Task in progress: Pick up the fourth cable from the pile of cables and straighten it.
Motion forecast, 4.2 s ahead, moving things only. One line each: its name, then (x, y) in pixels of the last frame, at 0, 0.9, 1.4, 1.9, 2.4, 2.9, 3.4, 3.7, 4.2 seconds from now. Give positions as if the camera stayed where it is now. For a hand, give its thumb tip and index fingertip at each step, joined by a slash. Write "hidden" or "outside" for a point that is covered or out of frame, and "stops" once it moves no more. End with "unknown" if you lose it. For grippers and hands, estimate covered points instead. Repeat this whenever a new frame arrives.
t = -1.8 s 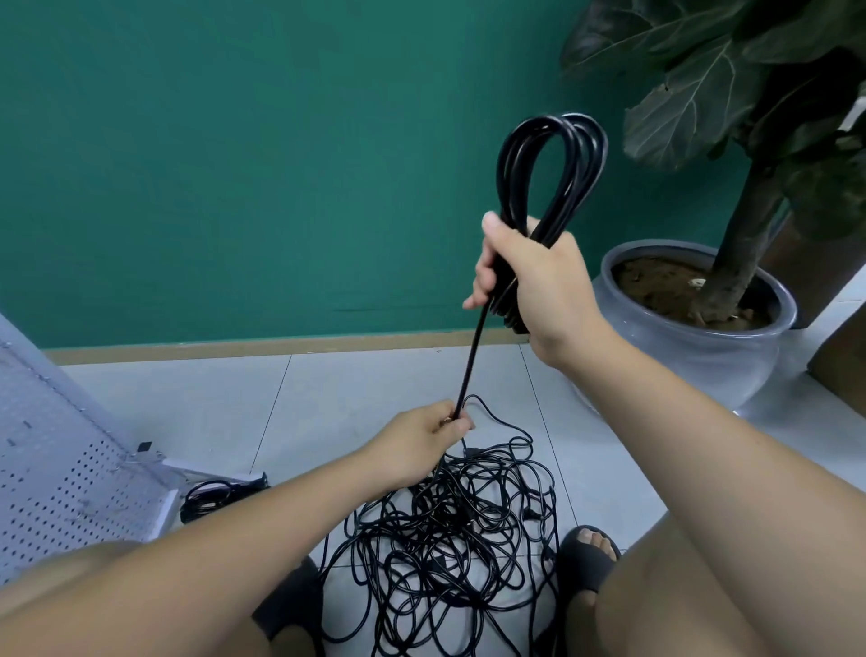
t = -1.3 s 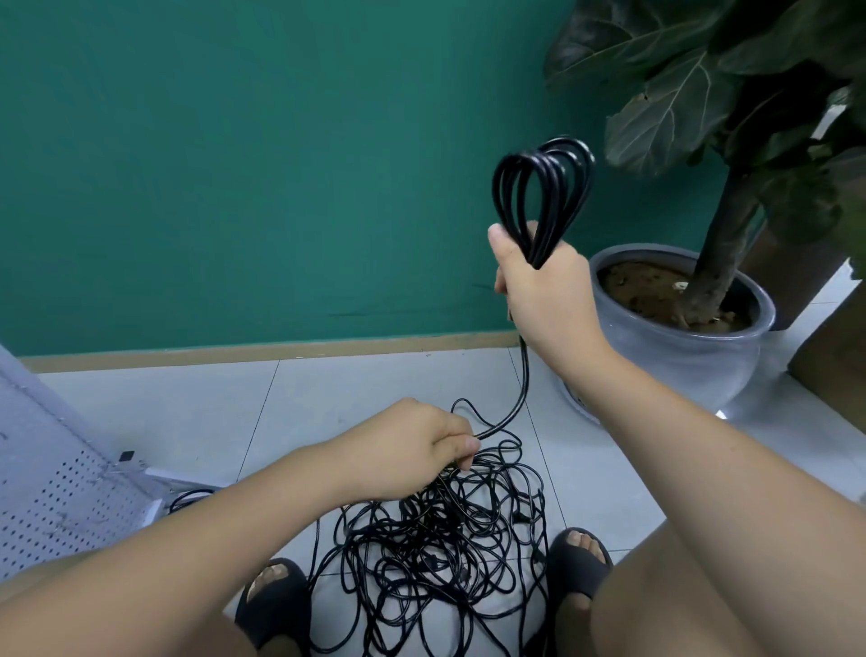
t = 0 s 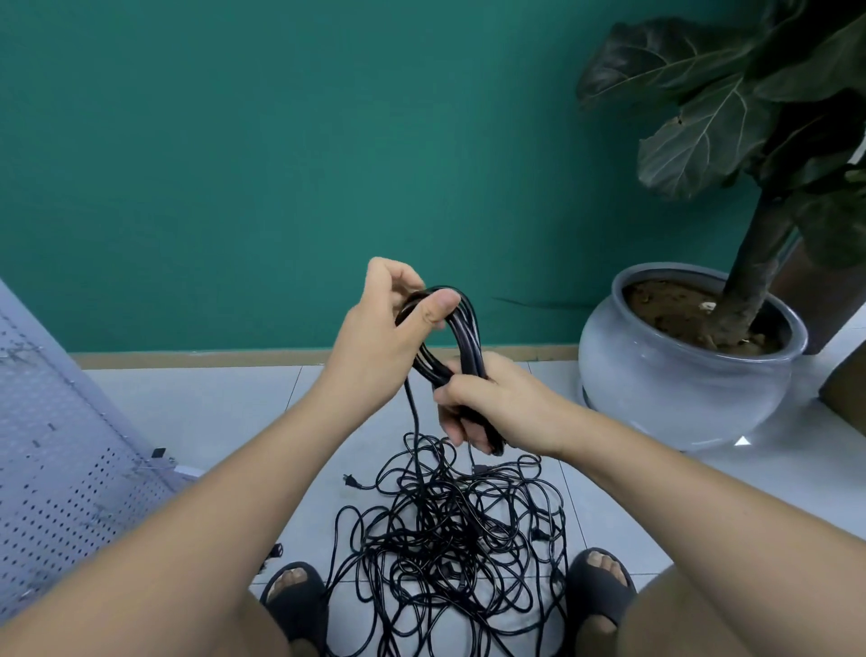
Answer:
black power cable: (456, 363) (423, 331) (459, 307) (550, 238) (541, 248) (514, 283) (463, 345) (449, 358) (430, 343)
left hand: (453, 292)/(418, 296) (424, 245)/(403, 237) (424, 300)/(447, 315) (480, 423)/(488, 436) (472, 431)/(467, 463) (445, 358)/(451, 389) (452, 292)/(410, 299) (459, 305)/(400, 286) (429, 261)/(407, 257)
right hand: (440, 395)/(458, 406) (403, 361)/(403, 384) (446, 343)/(455, 364) (509, 265)/(511, 279) (507, 259)/(536, 281) (486, 273)/(515, 325) (439, 330)/(461, 387) (443, 392)/(472, 407) (418, 373)/(423, 384)

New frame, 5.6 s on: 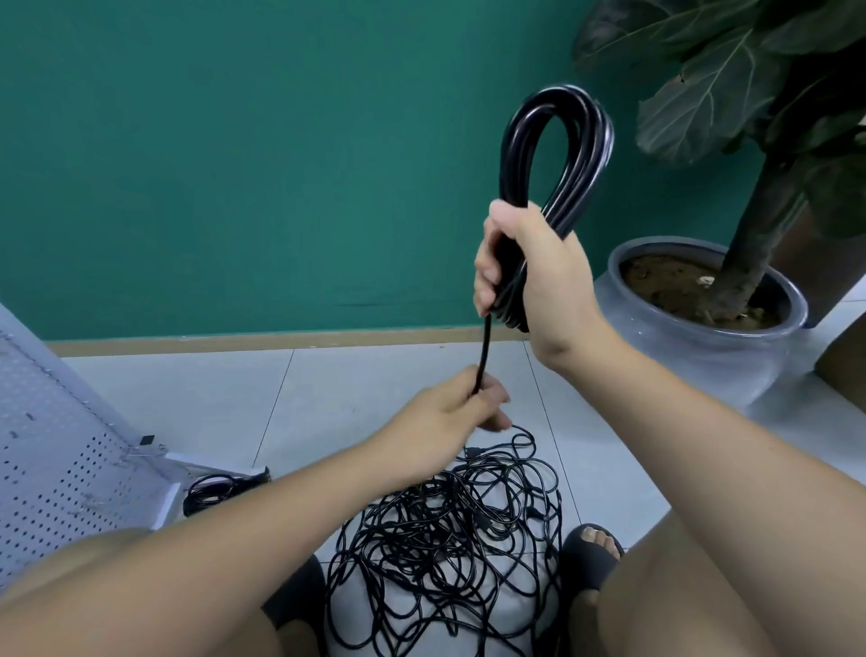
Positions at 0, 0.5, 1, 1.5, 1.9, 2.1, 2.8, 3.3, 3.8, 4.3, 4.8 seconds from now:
black power cable: (545, 206) (526, 223) (456, 348) (430, 387) (435, 351) (429, 345) (424, 312) (472, 269) (531, 217) (514, 247) (533, 232)
left hand: (495, 389)/(501, 401) (494, 395)/(483, 436) (441, 352)/(421, 359) (420, 327)/(409, 314) (421, 278)/(419, 298) (419, 262)/(412, 273) (421, 235)/(415, 195) (436, 328)/(453, 334) (462, 416)/(468, 447) (480, 378)/(451, 413) (409, 369)/(423, 380)
right hand: (491, 215)/(500, 248) (496, 219)/(520, 265) (444, 331)/(445, 390) (404, 403)/(457, 423) (404, 366)/(452, 387) (392, 385)/(390, 361) (392, 361)/(398, 360) (450, 315)/(459, 325) (487, 249)/(503, 269) (500, 270)/(523, 281) (500, 240)/(534, 268)

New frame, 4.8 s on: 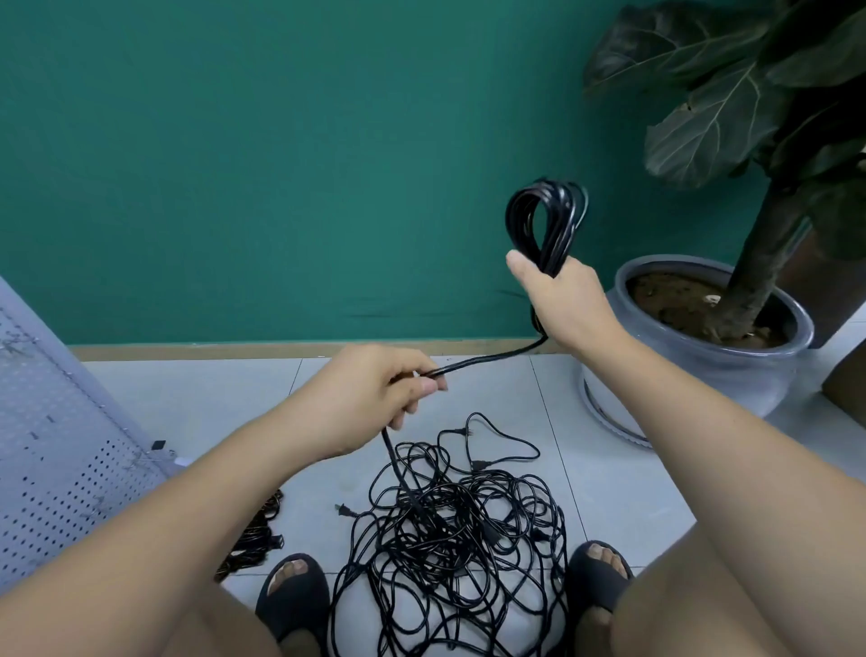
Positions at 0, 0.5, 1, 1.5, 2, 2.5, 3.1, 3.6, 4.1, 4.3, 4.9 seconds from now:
black power cable: (548, 251) (463, 332) (462, 348) (457, 331) (446, 330) (503, 278) (563, 226) (529, 273) (471, 366) (462, 370) (459, 334)
left hand: (427, 379)/(440, 391) (417, 278)/(420, 283) (458, 283)/(423, 282) (444, 260)/(434, 255) (446, 247)/(428, 247) (447, 303)/(457, 296) (494, 435)/(498, 465) (492, 404)/(481, 443) (457, 319)/(406, 333) (451, 301)/(389, 308) (418, 252)/(441, 291)
right hand: (515, 257)/(547, 284) (465, 279)/(443, 361) (447, 369)/(480, 393) (438, 374)/(455, 372) (425, 389)/(422, 393) (479, 334)/(477, 326) (513, 277)/(519, 275) (515, 301)/(525, 299) (470, 312)/(431, 376) (471, 307)/(405, 373) (442, 358)/(449, 358)

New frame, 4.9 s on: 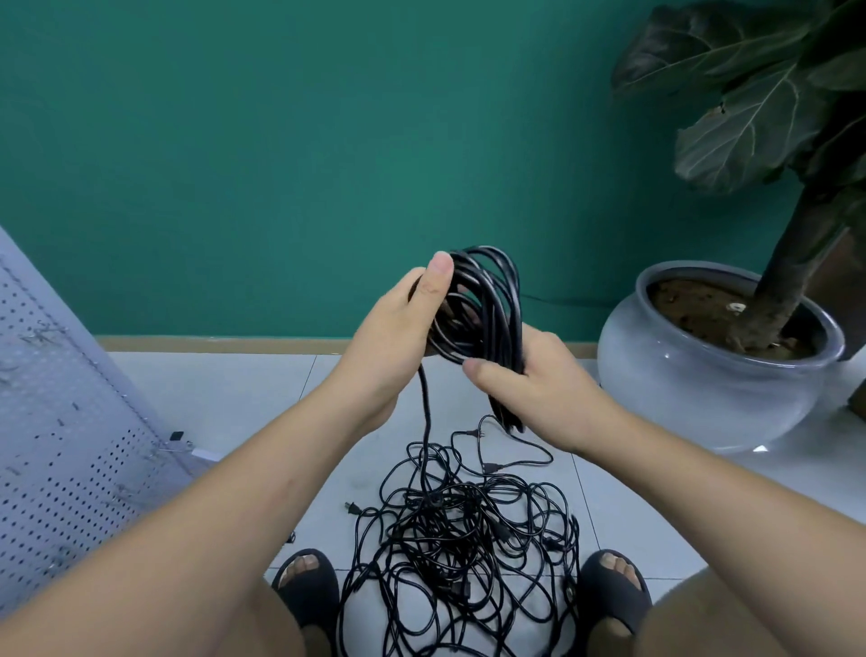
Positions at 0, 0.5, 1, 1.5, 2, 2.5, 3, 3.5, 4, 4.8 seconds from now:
black power cable: (484, 336) (470, 326) (477, 332) (517, 293) (589, 233) (542, 285) (477, 392) (470, 351) (478, 326) (502, 303)
left hand: (447, 253)/(466, 293) (467, 254)/(465, 274) (470, 246)/(446, 291) (457, 267)/(492, 327) (515, 433)/(528, 441) (496, 380)/(484, 393) (458, 326)/(417, 324) (417, 246)/(435, 279) (474, 260)/(474, 275) (444, 247)/(494, 299)
right hand: (467, 359)/(473, 360) (449, 381)/(451, 366) (455, 385)/(444, 383) (496, 353)/(497, 345) (537, 245)/(545, 279) (517, 288)/(531, 319) (453, 415)/(482, 424) (468, 399)/(497, 388) (459, 376)/(473, 364) (481, 356)/(490, 356)

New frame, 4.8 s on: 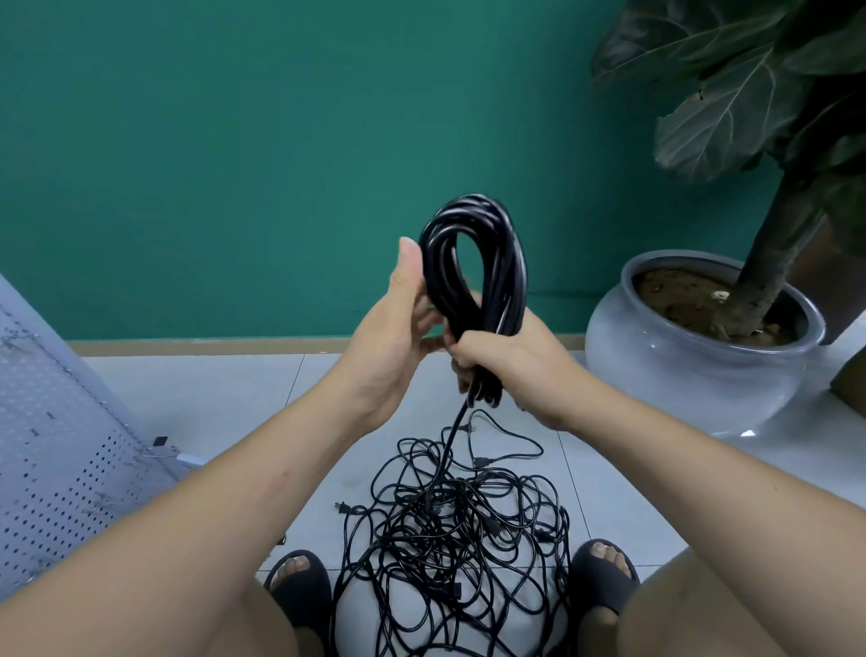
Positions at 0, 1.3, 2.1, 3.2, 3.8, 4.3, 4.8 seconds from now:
black power cable: (479, 298) (484, 351) (440, 425) (474, 402) (443, 427) (515, 317) (454, 427)
left hand: (415, 242)/(471, 294) (436, 316)/(432, 335) (449, 328)/(437, 349) (488, 383)/(465, 396) (440, 382)/(416, 404) (497, 409)/(478, 436) (475, 398)/(467, 399)
right hand: (459, 353)/(469, 353) (463, 334)/(462, 380) (472, 464)/(496, 442) (490, 413)/(486, 402) (469, 465)/(501, 445) (533, 344)/(546, 340) (435, 469)/(445, 397)

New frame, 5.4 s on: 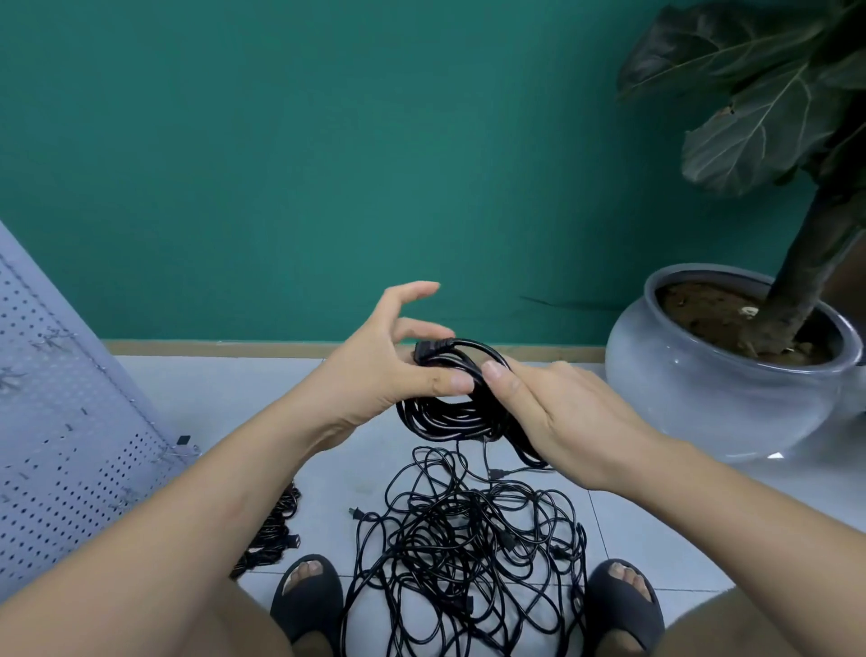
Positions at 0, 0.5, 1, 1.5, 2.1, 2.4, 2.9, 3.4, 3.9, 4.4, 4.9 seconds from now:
black power cable: (476, 404) (499, 393) (488, 398) (488, 397) (488, 396) (491, 391) (491, 381) (481, 389) (493, 356) (435, 324) (473, 378)
left hand: (476, 385)/(438, 292) (460, 394)/(455, 360) (449, 359)/(445, 326) (453, 346)/(452, 340) (464, 344)/(460, 345) (462, 362)/(453, 344) (463, 363)/(457, 342) (461, 328)/(457, 333) (457, 330)/(458, 335) (451, 332)/(420, 293) (460, 350)/(463, 320)
right hand: (494, 364)/(473, 376) (519, 351)/(515, 376) (495, 365)/(465, 372) (489, 366)/(460, 367) (477, 351)/(460, 362) (487, 342)/(507, 377) (487, 333)/(508, 362) (477, 362)/(479, 364) (478, 347)/(492, 343) (487, 348)/(454, 302) (473, 334)/(465, 332)

